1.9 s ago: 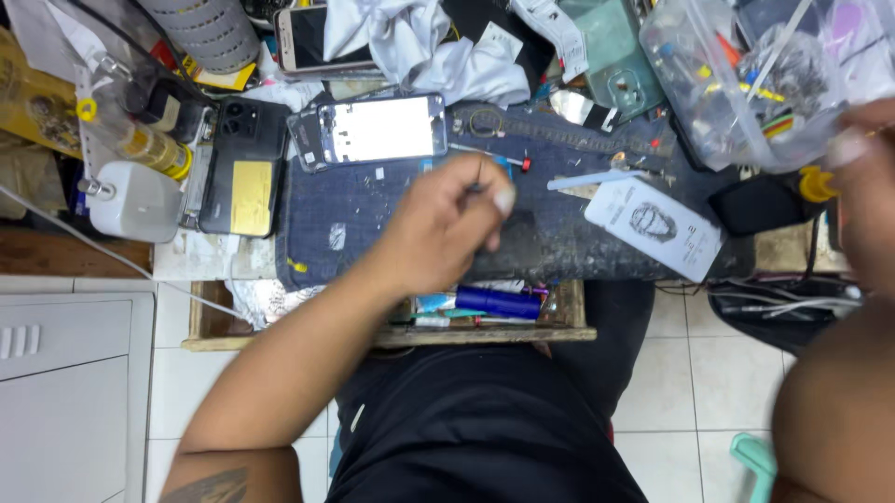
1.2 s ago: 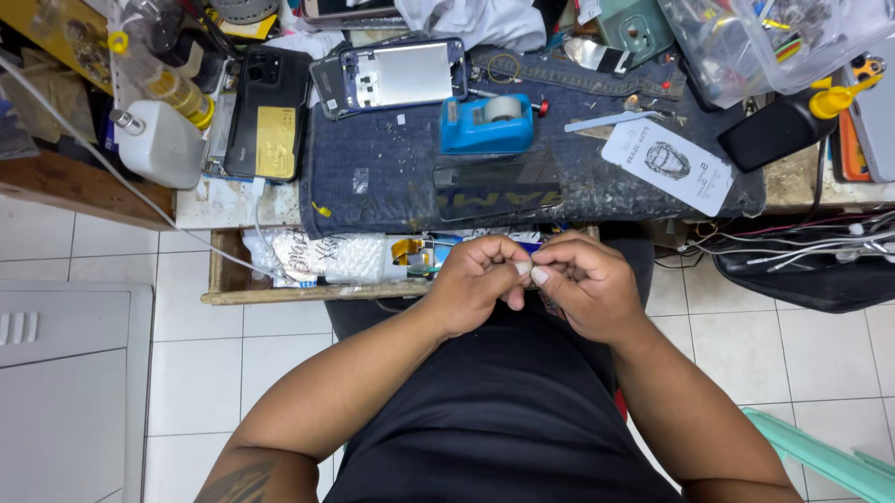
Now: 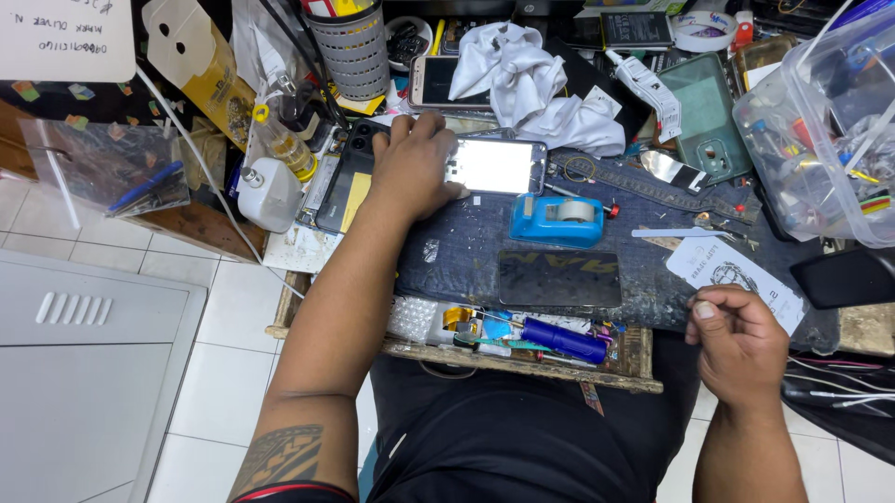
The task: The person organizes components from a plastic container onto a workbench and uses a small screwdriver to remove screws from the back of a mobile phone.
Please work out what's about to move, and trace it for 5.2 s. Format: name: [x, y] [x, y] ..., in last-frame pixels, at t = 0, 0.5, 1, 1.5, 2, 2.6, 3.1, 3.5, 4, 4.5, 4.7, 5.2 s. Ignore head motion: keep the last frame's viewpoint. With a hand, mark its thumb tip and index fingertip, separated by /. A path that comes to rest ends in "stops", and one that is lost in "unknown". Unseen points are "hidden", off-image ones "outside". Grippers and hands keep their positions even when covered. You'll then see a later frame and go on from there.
tiny blue phone button strip: hidden hidden hidden hidden hidden [682, 308] [666, 321] [664, 331] [653, 342] [651, 358] [647, 358] [648, 369]
left hand: [459, 197]/[452, 139] [455, 171]/[448, 146] [469, 176]/[463, 146] [650, 246]/[651, 244] [654, 244]/[649, 234] [669, 312]/[670, 309] [658, 324]/[654, 321] [650, 331]/[659, 331] [640, 348]/[647, 342] [636, 363]/[646, 356] [635, 364]/[640, 354] [640, 374]/[642, 359]
right hand: [702, 307]/[705, 298] [687, 302]/[692, 294] [698, 294]/[703, 290] [729, 298]/[728, 289] [729, 310]/[727, 301] [688, 322]/[694, 313] [672, 327]/[677, 319] [668, 327]/[683, 325] [653, 338]/[671, 339] [647, 350]/[663, 356] [643, 353]/[659, 354] [641, 371]/[657, 361]

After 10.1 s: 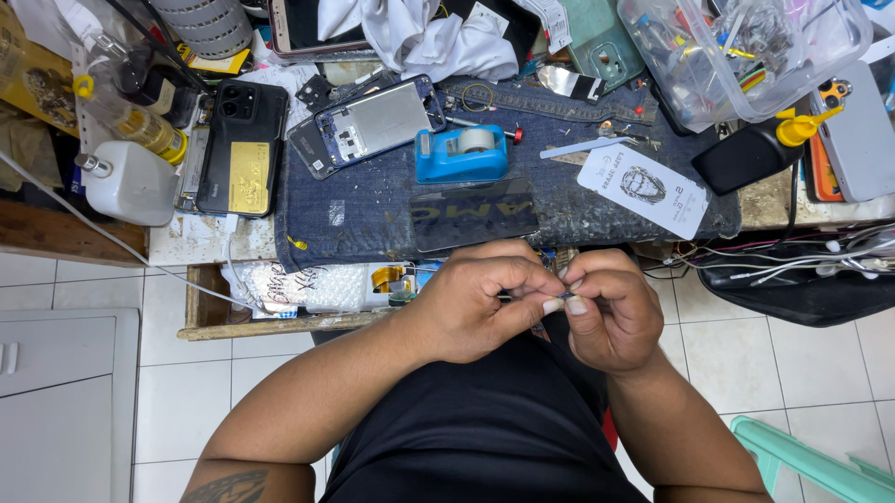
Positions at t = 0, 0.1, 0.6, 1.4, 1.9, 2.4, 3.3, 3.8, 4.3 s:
left hand: [553, 306]/[557, 293] [554, 304]/[557, 294] [555, 310]/[566, 298] [553, 306]/[561, 297] [554, 308]/[558, 299] [556, 308]/[558, 298] [553, 306]/[555, 293] [560, 293]/[562, 291] [585, 172]/[581, 170]
right hand: [566, 294]/[580, 284] [566, 295]/[580, 283] [570, 300]/[583, 288] [562, 304]/[579, 291] [573, 302]/[575, 291] [575, 299]/[574, 292] [571, 299]/[572, 291] [566, 300]/[574, 288] [634, 210]/[637, 207]

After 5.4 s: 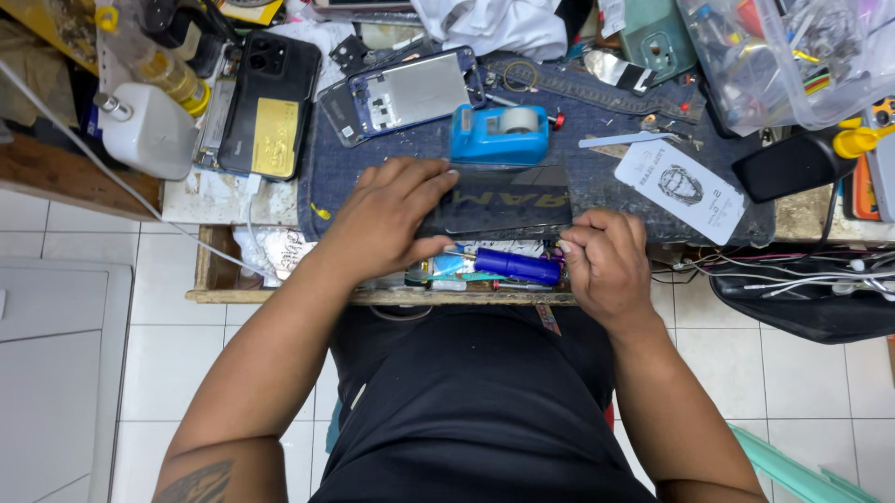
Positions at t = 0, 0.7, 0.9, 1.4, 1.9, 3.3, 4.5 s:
blue phone frame with silver inner plate: [415, 92] [415, 92] [418, 88] [420, 84] [411, 80] [487, 229] [508, 238]
left hand: [447, 247]/[453, 175] [380, 102]/[376, 91] [380, 72]/[364, 63] [380, 56]/[374, 52] [361, 51]/[356, 55] [465, 177]/[475, 182] [487, 183]/[495, 190]
right hand: [564, 240]/[569, 235] [605, 224]/[613, 218] [616, 217]/[625, 213] [615, 218]/[625, 214] [620, 207]/[629, 203] [489, 195]/[488, 176] [503, 202]/[513, 189]

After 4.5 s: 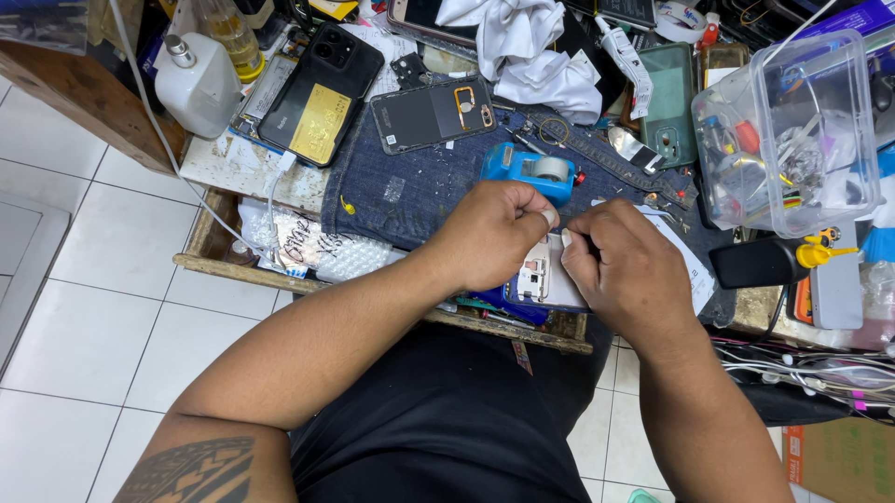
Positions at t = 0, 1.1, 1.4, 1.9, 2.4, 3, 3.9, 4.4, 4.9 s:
blue phone frame with silver inner plate: [548, 272] [540, 284] [539, 286] [543, 273] [554, 294] [557, 301] stops
left hand: [550, 220]/[551, 228] [533, 242]/[533, 238] [534, 245]/[534, 238] [550, 260]/[546, 242] [557, 294]/[558, 271] [557, 299]/[561, 280] [563, 312]/[564, 289] [562, 304]/[560, 284] [561, 301]/[561, 283]
right hand: [566, 239]/[577, 229] [566, 254]/[567, 248] [561, 256]/[563, 249] [569, 271]/[578, 261] [579, 306]/[592, 298] [572, 316]/[575, 294] [577, 322]/[584, 308] [572, 316]/[578, 300] [578, 314]/[582, 299]

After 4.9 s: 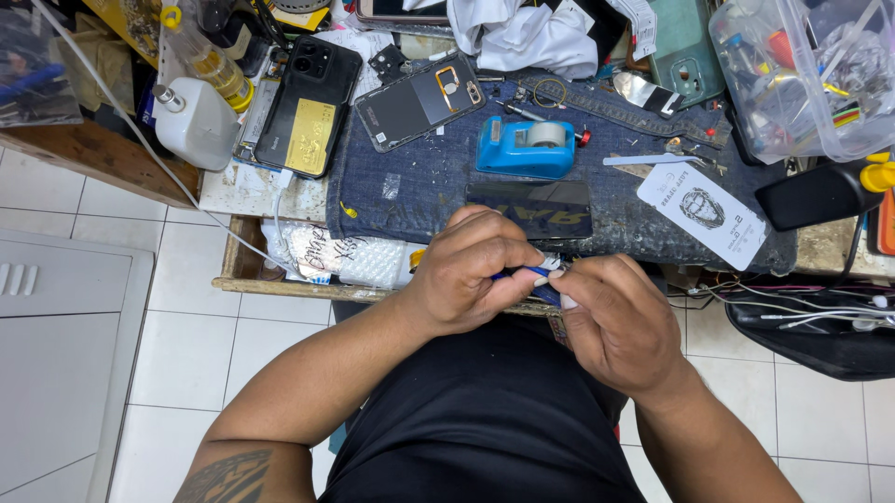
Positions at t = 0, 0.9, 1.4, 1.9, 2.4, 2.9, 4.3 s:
blue phone frame with silver inner plate: [543, 281] [542, 280] [540, 282] [540, 289] [512, 294] [508, 296] [515, 307]
left hand: [541, 278]/[534, 260] [534, 282]/[527, 264] [534, 279]/[527, 261] [534, 256]/[527, 235] [513, 258]/[506, 239] [507, 258]/[504, 244] [513, 287]/[515, 267]
right hand: [561, 289]/[557, 274] [558, 294]/[566, 276] [561, 296]/[548, 275] [567, 272]/[560, 236] [538, 277]/[522, 245] [536, 276]/[522, 248] [536, 304]/[526, 279]

